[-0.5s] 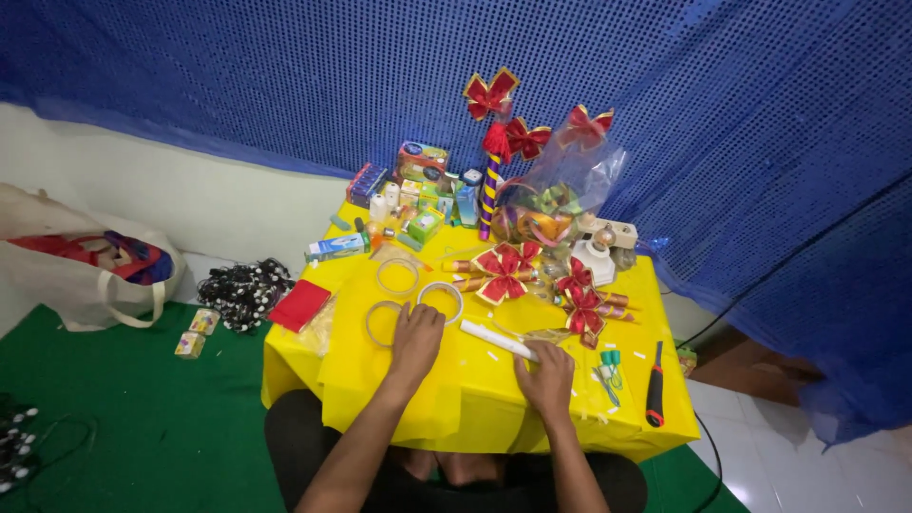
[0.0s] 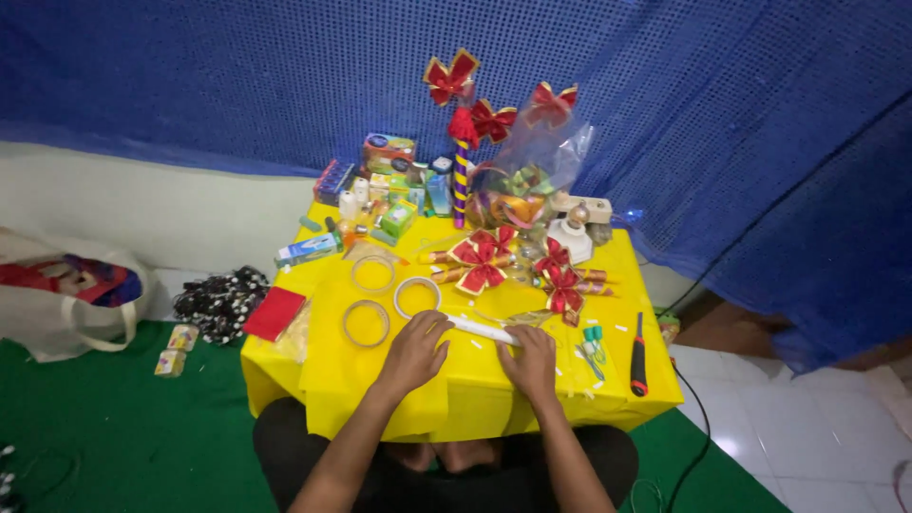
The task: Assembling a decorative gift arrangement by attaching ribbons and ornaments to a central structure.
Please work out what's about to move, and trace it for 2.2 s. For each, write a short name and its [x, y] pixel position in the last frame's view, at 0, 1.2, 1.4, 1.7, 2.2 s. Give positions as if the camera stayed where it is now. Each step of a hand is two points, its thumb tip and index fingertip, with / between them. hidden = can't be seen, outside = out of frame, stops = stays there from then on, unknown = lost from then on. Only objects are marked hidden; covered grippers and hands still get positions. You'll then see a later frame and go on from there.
right hand: [501, 345]/[505, 331] [514, 322]/[515, 313] [513, 322]/[514, 311] [517, 325]/[519, 320] [520, 323]/[512, 311]

